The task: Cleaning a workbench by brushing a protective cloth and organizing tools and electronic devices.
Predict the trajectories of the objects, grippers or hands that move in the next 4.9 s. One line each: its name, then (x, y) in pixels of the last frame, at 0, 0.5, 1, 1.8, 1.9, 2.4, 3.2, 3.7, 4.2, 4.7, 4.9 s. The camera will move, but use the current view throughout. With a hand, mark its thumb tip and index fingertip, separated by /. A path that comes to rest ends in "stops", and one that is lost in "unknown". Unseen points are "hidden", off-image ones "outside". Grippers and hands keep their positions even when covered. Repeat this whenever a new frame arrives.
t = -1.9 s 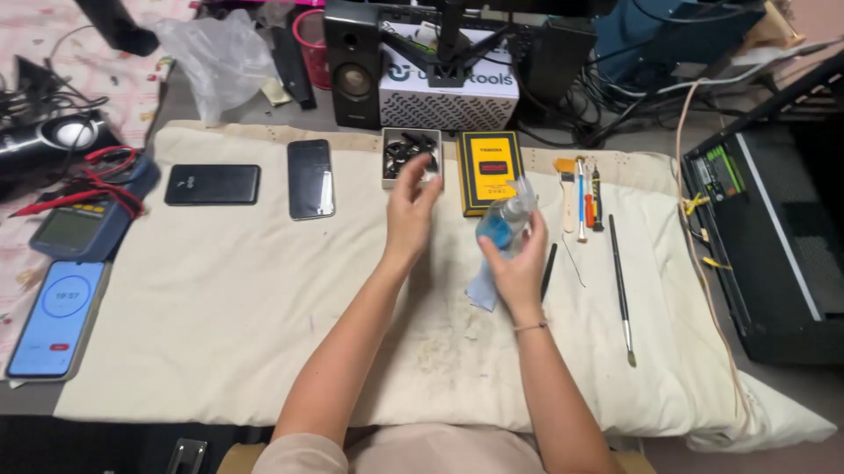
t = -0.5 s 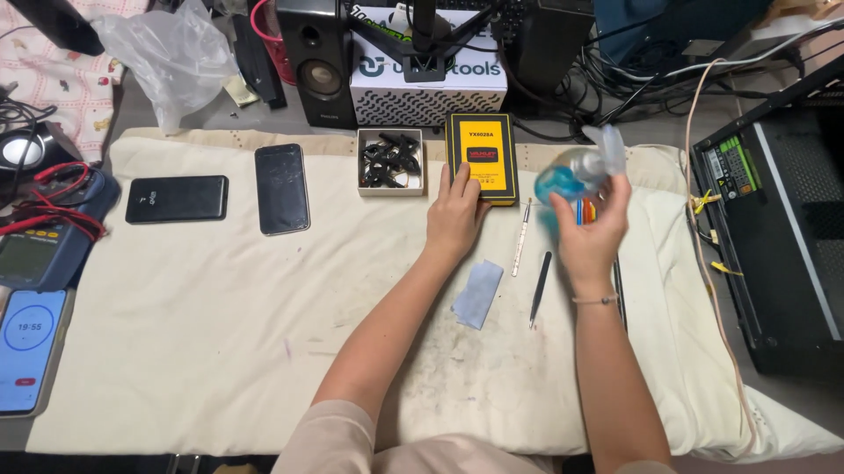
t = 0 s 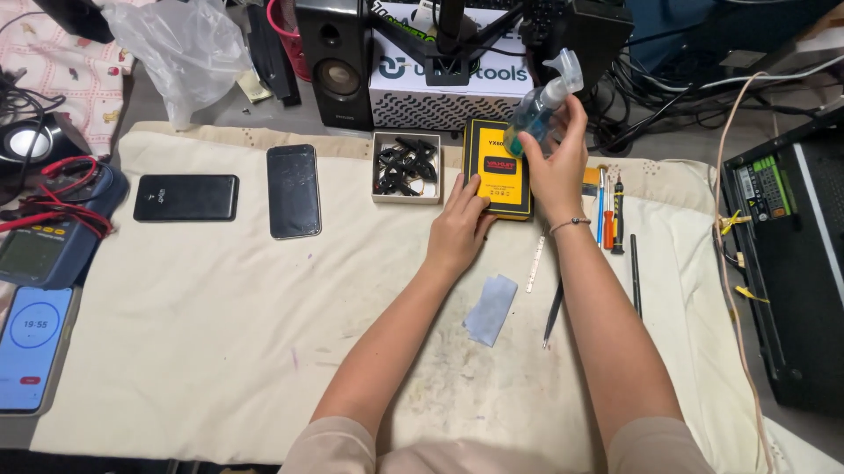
small white box of black parts: (406, 167) (406, 167) (416, 166) (425, 159) stops
small light blue cloth: (491, 309) (491, 309) (491, 309) (491, 309) (491, 309) (491, 309) (491, 309) (491, 309) (489, 307) (465, 291) (453, 272)
left hand: (494, 216)/(485, 205) (462, 213)/(445, 192) (451, 201)/(378, 153) (430, 214)/(384, 182) (417, 230)/(379, 198) (402, 245)/(381, 224) (398, 255)/(391, 231) (401, 257)/(392, 233) (484, 310)/(473, 292) (452, 292)/(451, 282) (430, 278)/(433, 272)
right hand: (520, 132)/(570, 93) (513, 186)/(574, 142) (498, 263)/(530, 228) (483, 249)/(486, 238) (480, 243)/(483, 234) (481, 242)/(480, 239) (499, 210)/(500, 203) (460, 166)/(450, 158) (505, 283)/(513, 276) (487, 273)/(488, 274) (470, 265)/(469, 257)

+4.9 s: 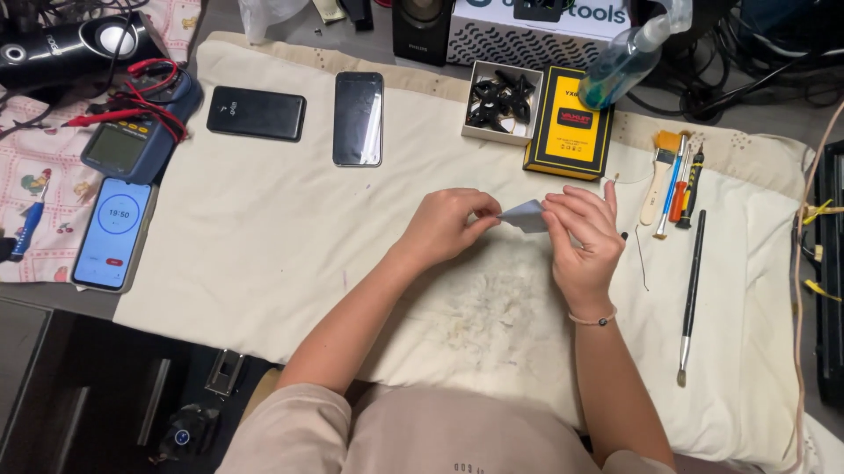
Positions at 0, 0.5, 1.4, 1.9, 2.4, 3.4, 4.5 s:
small light blue cloth: (524, 216) (496, 145) (503, 116) (500, 133) stops
long thin black paintbrush: (691, 296) (691, 296) (691, 296) (691, 296) (691, 289) (700, 204) (707, 201)
left hand: (496, 221)/(499, 215) (472, 127)/(473, 109) (541, 165)/(528, 114) (496, 198)/(473, 160) stops
right hand: (543, 210)/(544, 202) (527, 142)/(532, 139) (637, 229)/(655, 219) (641, 214)/(652, 217) (670, 300)/(688, 298) (688, 226)/(701, 213) (677, 218)/(683, 222)

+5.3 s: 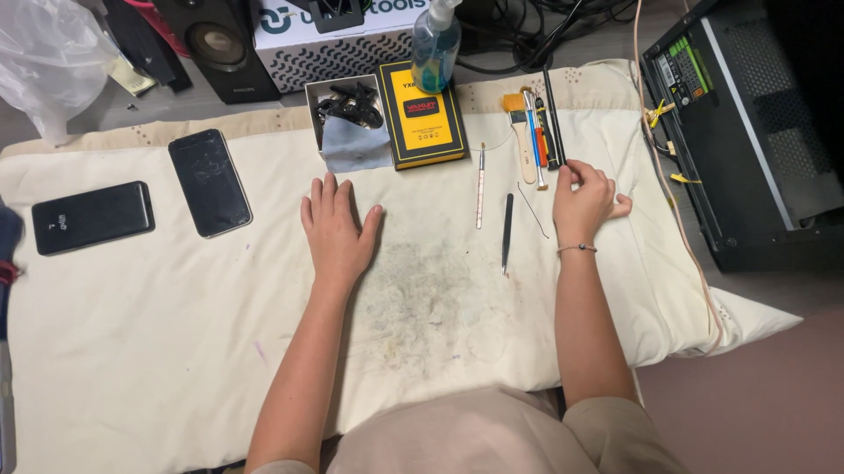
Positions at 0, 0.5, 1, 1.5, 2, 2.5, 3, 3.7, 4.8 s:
black tweezers: (506, 232) (506, 232) (536, 176) (565, 122) (565, 134) stops
slim silver craft knife: (480, 187) (480, 187) (480, 187) (480, 187) (480, 187) (507, 170) (575, 119) (568, 126) (568, 126)
flat wooden brush with orange bristles: (521, 137) (521, 137) (521, 137) (521, 137) (521, 137) (521, 137) (521, 137) (534, 125) (561, 138)
right hand: (563, 168)/(567, 166) (563, 173)/(573, 169) (551, 225)/(556, 225) (565, 140)/(571, 140) (572, 141)/(574, 137) (503, 185)/(507, 191) (577, 133)/(579, 131) (542, 155)/(540, 157) (549, 147)/(548, 159)

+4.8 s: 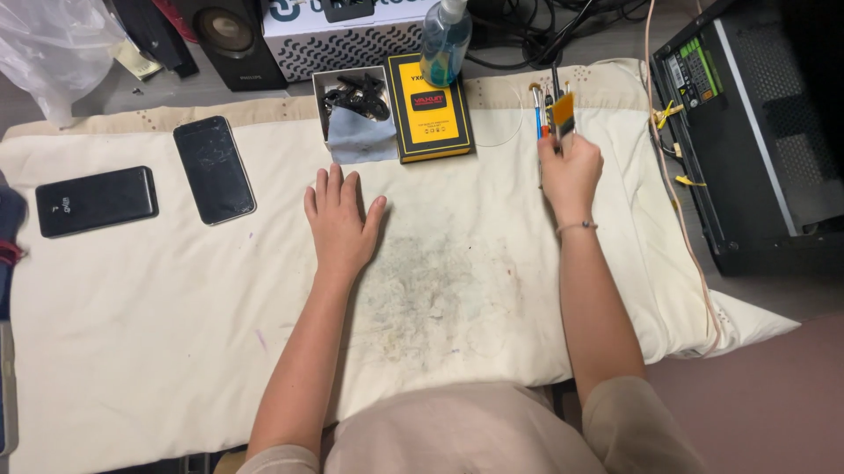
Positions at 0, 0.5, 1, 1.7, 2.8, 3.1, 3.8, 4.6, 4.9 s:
flat wooden brush with orange bristles: (566, 132) (563, 112) (524, 216) (325, 421) outside (135, 460) (106, 407) (246, 354) (232, 369)
left hand: (384, 197)/(354, 175) (382, 198)/(354, 177) (395, 224)/(373, 193) (67, 437)/(29, 452) (26, 453)/(13, 463) (32, 454)/(27, 457) (37, 445)/(24, 457) outside/(2, 462) (10, 462)/(9, 466)
right hand: (553, 141)/(551, 153) (551, 129)/(571, 122) (522, 230)/(522, 218) (343, 431)/(317, 417) outside outside/(141, 465) (123, 415)/(104, 402) (261, 372)/(255, 365) (257, 389)/(242, 389)

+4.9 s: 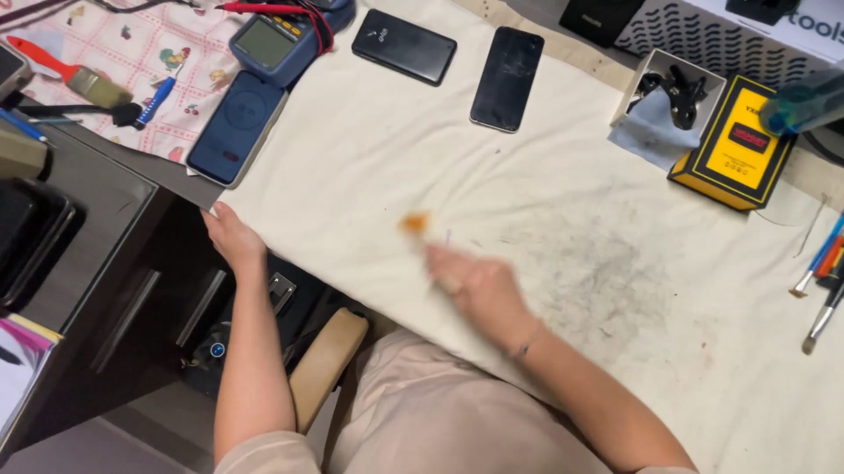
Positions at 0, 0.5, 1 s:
flat wooden brush with orange bristles: (427, 245) (498, 257) (798, 339)
left hand: (216, 197)/(205, 200) (210, 206)/(222, 198) (205, 207)/(218, 194)
right hand: (436, 276)/(421, 267) (504, 286)/(494, 283) outside/(813, 342)

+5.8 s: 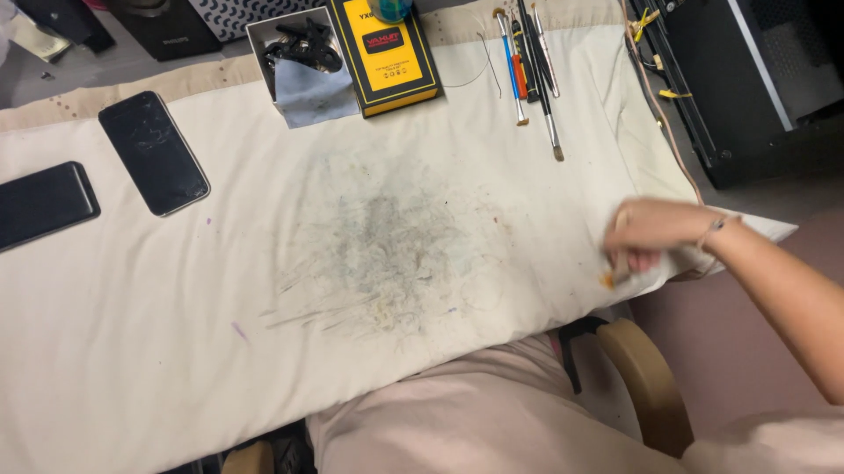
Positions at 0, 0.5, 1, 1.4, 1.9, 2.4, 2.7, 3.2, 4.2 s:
flat wooden brush with orange bristles: (617, 269) (572, 142) (512, 98) (538, 110) (522, 88) (532, 168) (515, 96) (515, 117) (585, 277)
right hand: (611, 251)/(619, 268) (571, 132)/(566, 137) (508, 103)/(503, 96) (538, 101)/(534, 122) (523, 82)/(517, 97) (527, 152)/(530, 175) (511, 96)/(511, 100) (523, 99)/(518, 119) (580, 277)/(582, 295)

